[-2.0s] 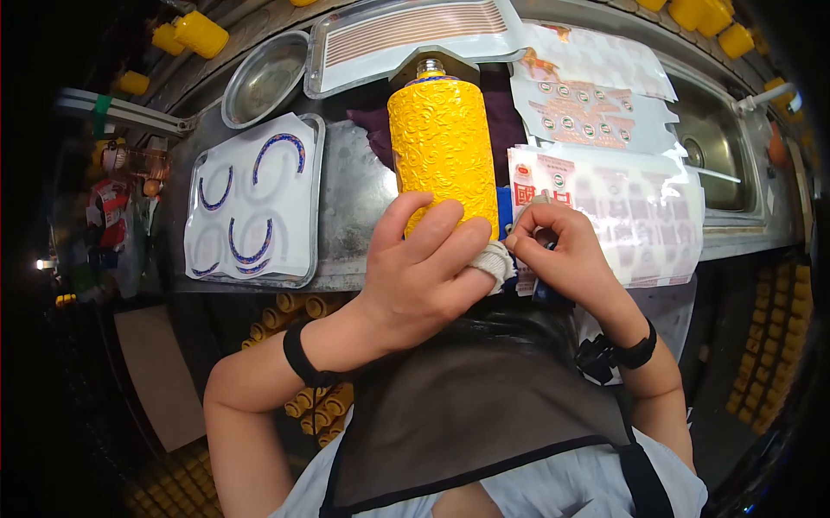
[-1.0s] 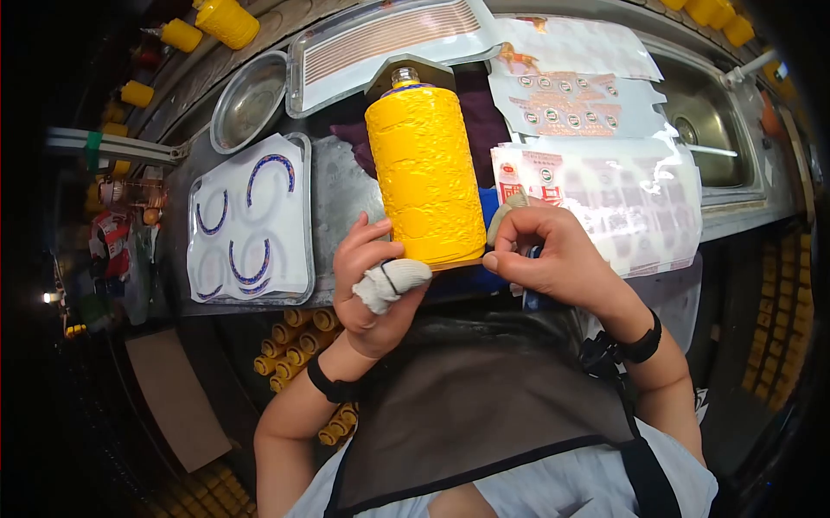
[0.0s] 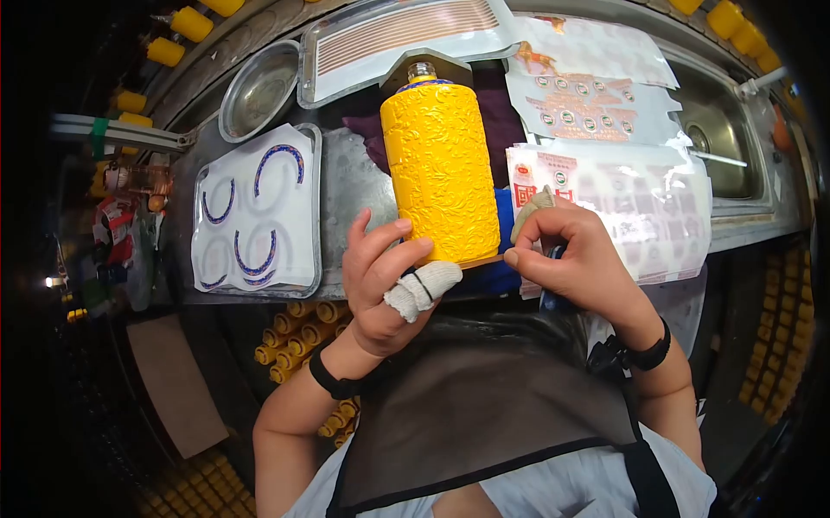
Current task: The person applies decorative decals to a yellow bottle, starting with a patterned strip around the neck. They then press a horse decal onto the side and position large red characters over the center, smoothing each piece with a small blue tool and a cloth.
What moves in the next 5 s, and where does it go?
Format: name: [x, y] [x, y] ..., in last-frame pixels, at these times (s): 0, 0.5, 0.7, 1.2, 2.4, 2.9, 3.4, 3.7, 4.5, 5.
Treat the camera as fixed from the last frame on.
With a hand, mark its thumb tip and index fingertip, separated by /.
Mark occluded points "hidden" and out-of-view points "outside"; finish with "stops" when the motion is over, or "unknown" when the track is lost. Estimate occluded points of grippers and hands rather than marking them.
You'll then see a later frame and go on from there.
small blue squeegee: [551, 278] [543, 281] [545, 277] [540, 283] [538, 278] [535, 284] [538, 284] [515, 268] [523, 272] [528, 287]
left hand: [450, 274]/[444, 272] [445, 271]/[436, 261] [452, 269]/[460, 266] [442, 273]/[433, 262] [469, 271]/[454, 271] [451, 276]/[443, 273] [441, 271]/[418, 248] [432, 274]/[411, 250] [446, 279]/[449, 275] [449, 277]/[450, 272]
right hand: [513, 255]/[530, 258] [505, 258]/[521, 259] [510, 254]/[524, 257] [502, 257]/[516, 256] [502, 256]/[512, 256] [500, 260]/[512, 259] [499, 261]/[514, 261] [468, 269]/[500, 247] [481, 267]/[496, 245] [485, 266]/[500, 244]

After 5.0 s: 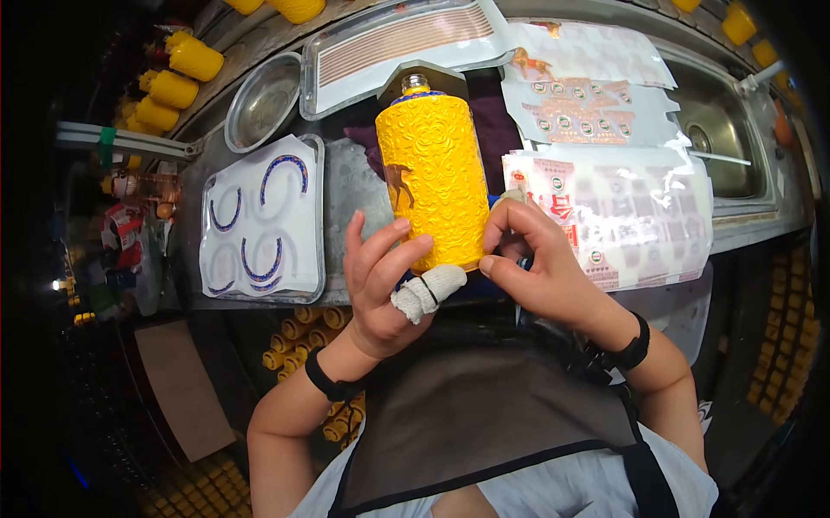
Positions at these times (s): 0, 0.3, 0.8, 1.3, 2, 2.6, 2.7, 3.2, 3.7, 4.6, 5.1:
thin copper decal strip: [469, 267] hidden hidden hidden [444, 272] stops
small blue squeegee: [523, 287] [524, 270] [558, 277] [540, 297] hidden hidden hidden [589, 254] [555, 195] [733, 178] [725, 174]
red Chinese character decal: [519, 198] [519, 198] [519, 198] [519, 198] [519, 198] [519, 198] [519, 198] [519, 198] [517, 217] [702, 135] [697, 144]
left hand: [446, 279]/[445, 274] [448, 280]/[447, 282] [451, 292]/[442, 267] [467, 256]/[467, 211] [438, 263]/[387, 199] [449, 264]/[410, 198] [453, 266]/[411, 197] [450, 263]/[405, 196] [450, 264]/[404, 195] [446, 264]/[401, 194] [447, 272]/[389, 196]
right hand: [480, 267]/[495, 245] [483, 265]/[494, 249] [536, 270]/[525, 257] [511, 283]/[496, 278] [510, 272]/[495, 265] [472, 304]/[448, 295] [499, 293]/[479, 284] [559, 207]/[554, 189] [510, 193]/[493, 167] [713, 134]/[717, 140] [712, 139]/[719, 144]

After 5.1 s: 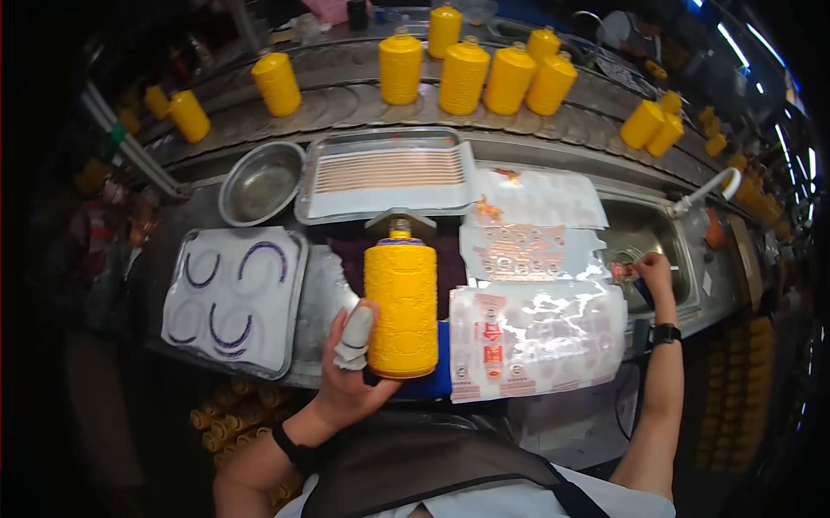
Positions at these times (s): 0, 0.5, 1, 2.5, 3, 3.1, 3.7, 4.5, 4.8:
small blue squeegee: [645, 291] [581, 312] [454, 282] [438, 326] [449, 327] [446, 328] hidden hidden hidden
red Chinese character decal: [620, 271] [518, 278] [394, 295] stops
left hand: [402, 373]/[372, 312] [411, 369]/[363, 296] [397, 371]/[348, 286] [388, 315]/[357, 262] [387, 320]/[357, 261] unknown
right hand: [635, 265]/[641, 267] [546, 276]/[560, 269] [402, 264]/[407, 249] [406, 317]/[395, 259] [415, 284]/[434, 252] [411, 288]/[434, 254] [405, 283]/[432, 251] stops

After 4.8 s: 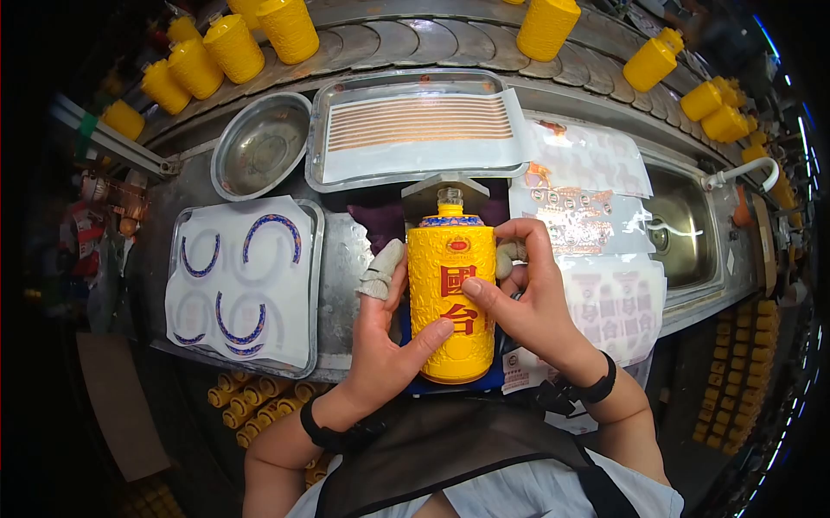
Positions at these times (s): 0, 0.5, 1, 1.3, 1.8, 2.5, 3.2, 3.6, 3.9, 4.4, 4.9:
right hand: [467, 284]/[499, 236] [467, 284]/[498, 237] [478, 259]/[497, 231] [468, 256]/[491, 231] [465, 255]/[492, 232] [489, 264]/[493, 227] [476, 280]/[494, 231] [470, 285]/[493, 231] [473, 281]/[494, 229] [487, 296]/[501, 234] [486, 312]/[499, 243]

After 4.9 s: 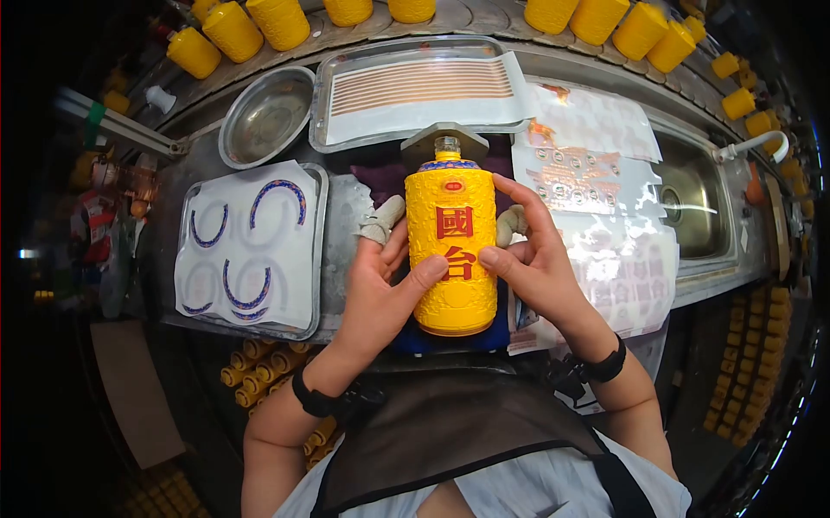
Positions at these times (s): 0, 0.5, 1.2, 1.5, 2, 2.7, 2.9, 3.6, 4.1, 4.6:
small blue squeegee: hidden hidden [532, 308] [561, 286] [573, 262] hidden hidden [577, 280] [551, 308] hidden
small white ceramic cap: [161, 100] [161, 100] [161, 100] [161, 100] [214, 33] [89, 247] [116, 297] [117, 289] [118, 282] [118, 282]
left hand: [442, 259]/[401, 203] [439, 257]/[402, 204] [320, 180]/[317, 160] [200, 63]/[172, 69] [255, 30]/[232, 22] [105, 232]/[87, 230] [118, 286]/[103, 290] [119, 265]/[107, 276] [333, 264]/[308, 214] [438, 233]/[393, 190]
right hand: [484, 253]/[496, 185] [468, 261]/[497, 187] [497, 259]/[510, 187] [537, 230]/[543, 182] [558, 207]/[564, 174] [553, 190]/[557, 157] [553, 194]/[558, 164] [555, 208]/[559, 179] [523, 241]/[521, 197] [477, 230]/[498, 193]

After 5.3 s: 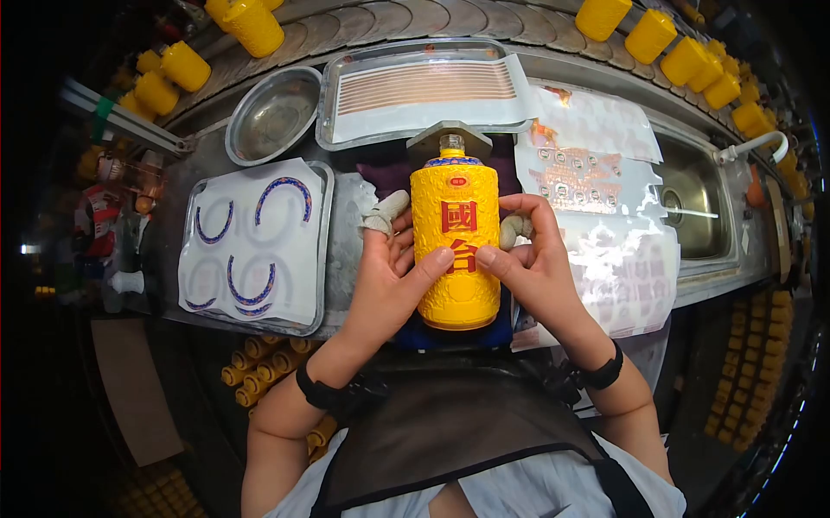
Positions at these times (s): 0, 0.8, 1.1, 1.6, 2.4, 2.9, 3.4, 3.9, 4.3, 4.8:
small blue squeegee: hidden [528, 299] hidden hidden hidden hidden hidden [510, 257] stops
left hand: [447, 251]/[405, 197] [439, 238]/[398, 187] [443, 205]/[403, 171] [443, 205]/[404, 171] [442, 180]/[406, 156] [441, 181]/[404, 156] [446, 181]/[406, 158] [444, 180]/[407, 161] [450, 183]/[405, 156] [457, 186]/[413, 158]
right hand: [480, 252]/[503, 206] [494, 230]/[506, 200] [476, 204]/[501, 181] [473, 204]/[501, 179] [467, 184]/[493, 168] [467, 184]/[491, 166] [465, 185]/[491, 169] [464, 184]/[492, 169] [481, 178]/[492, 167] [482, 182]/[493, 171]

